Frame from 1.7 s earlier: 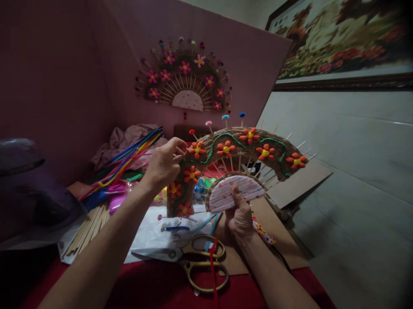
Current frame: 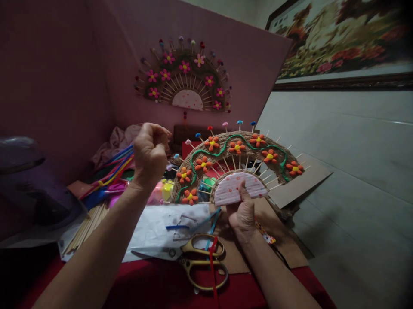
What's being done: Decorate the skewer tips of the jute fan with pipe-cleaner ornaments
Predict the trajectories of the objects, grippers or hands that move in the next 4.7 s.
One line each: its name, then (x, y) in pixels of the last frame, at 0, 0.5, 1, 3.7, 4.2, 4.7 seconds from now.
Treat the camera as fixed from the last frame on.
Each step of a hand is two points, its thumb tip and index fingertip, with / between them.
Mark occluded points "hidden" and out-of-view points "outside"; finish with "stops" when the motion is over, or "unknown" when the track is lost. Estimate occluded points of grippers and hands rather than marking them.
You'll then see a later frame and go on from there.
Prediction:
jute fan with orange flowers: (238, 163) (245, 163) (248, 163) hidden hidden (215, 170)
left hand: (167, 136)/(167, 136) (153, 125)/(149, 118) (105, 104)/(89, 101) (256, 273)/(267, 277) (263, 267)/(271, 268) (247, 240)/(264, 217)

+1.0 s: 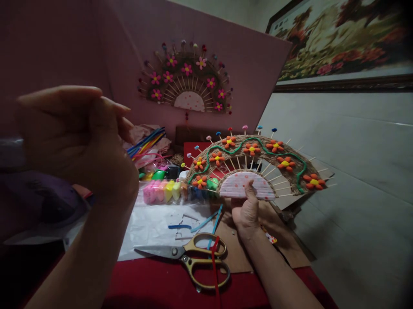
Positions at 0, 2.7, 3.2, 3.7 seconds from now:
jute fan with orange flowers: (249, 163) hidden hidden (217, 170)
left hand: (116, 105)/(101, 102) (258, 271)/(269, 275) (265, 265)/(273, 267) (249, 239)/(266, 216)

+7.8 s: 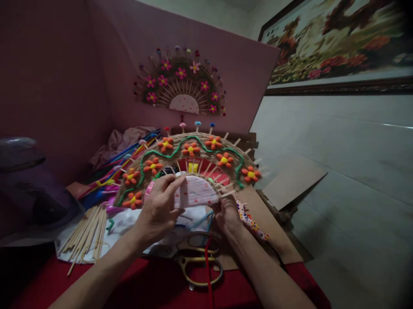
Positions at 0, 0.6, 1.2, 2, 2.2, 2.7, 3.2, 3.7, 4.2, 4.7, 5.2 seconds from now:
jute fan with orange flowers: (189, 165) (180, 177) (180, 182) (176, 188) (175, 188) (173, 193) (169, 195) stops
red pipe cleaner: (208, 270) (208, 270) (208, 270) (208, 270) (208, 270) (208, 270) (208, 270) (208, 270) (210, 289) (218, 204) (220, 194)
left hand: (181, 205)/(187, 178) (170, 207)/(178, 184) (174, 211)/(176, 194) (164, 214)/(176, 199) (162, 217)/(174, 201) (157, 222)/(172, 206) (155, 226)/(169, 209) (166, 213)/(167, 215) (180, 223)/(174, 232) (169, 215)/(173, 217) (160, 205)/(163, 207)

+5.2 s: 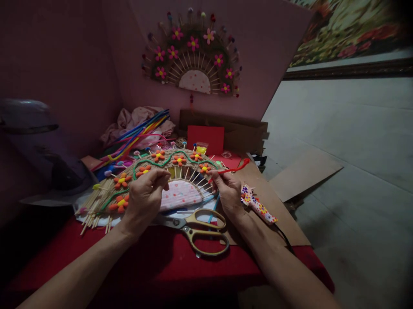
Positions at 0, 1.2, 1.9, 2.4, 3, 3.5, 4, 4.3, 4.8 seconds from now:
red pipe cleaner: (230, 170) (231, 177) (225, 191) (227, 202) (221, 215) (223, 210) (213, 170) (223, 178) (205, 168)
left hand: (169, 178)/(171, 180) (206, 191)/(206, 200) (194, 187)/(195, 195) (195, 184)/(198, 185) (197, 190)/(201, 193) (196, 191)/(199, 192) (196, 184)/(193, 191) (195, 189)/(196, 194) (194, 185)/(193, 189)
right hand: (212, 172)/(208, 173) (208, 180)/(204, 184) (201, 189)/(198, 191) (204, 188)/(201, 192) (204, 193)/(199, 192) (203, 191)/(198, 191) (208, 183)/(209, 187) (202, 194)/(193, 188) (210, 190)/(203, 187)

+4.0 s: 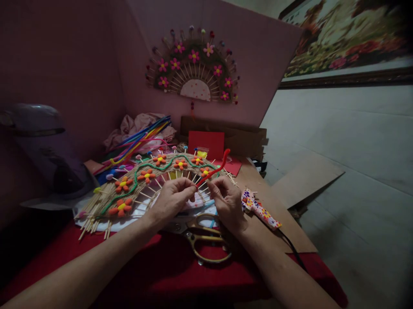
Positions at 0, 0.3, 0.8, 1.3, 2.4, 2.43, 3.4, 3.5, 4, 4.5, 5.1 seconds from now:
red pipe cleaner: (214, 172) (224, 179) (206, 170) (198, 188) stops
left hand: (198, 187)/(195, 193) (197, 192)/(198, 197) (196, 187)/(194, 192) (197, 188)/(199, 193) (197, 190)/(200, 194) (197, 191)/(200, 194) (197, 194)/(201, 197) (194, 195)/(198, 199) (198, 189)/(201, 195) (200, 195)/(200, 203) (196, 191)/(199, 192)
right hand: (210, 185)/(211, 190) (204, 197)/(195, 190) (212, 193)/(205, 190) (203, 195)/(196, 194) (203, 195)/(200, 194) (203, 194)/(201, 194) (203, 195)/(200, 195) (203, 194)/(199, 194) (202, 196)/(197, 197) (204, 192)/(200, 193) (202, 194)/(200, 193)

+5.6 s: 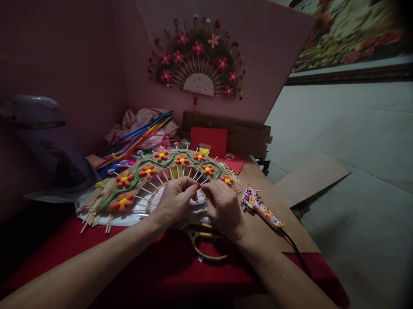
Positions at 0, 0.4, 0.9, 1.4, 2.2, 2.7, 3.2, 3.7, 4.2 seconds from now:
left hand: (200, 186)/(201, 193) (198, 190)/(202, 192) (199, 184)/(198, 189) (196, 191)/(199, 194) (188, 173)/(186, 179) (190, 174)/(186, 180) (194, 178)/(190, 183) (201, 185)/(198, 190) (202, 187)/(202, 188)
right hand: (205, 192)/(200, 193) (203, 190)/(201, 191) (202, 195)/(198, 198) (205, 189)/(204, 190) (228, 171)/(207, 179) (214, 178)/(209, 182) (217, 179)/(220, 171) (205, 193)/(200, 187) (206, 193)/(199, 193)

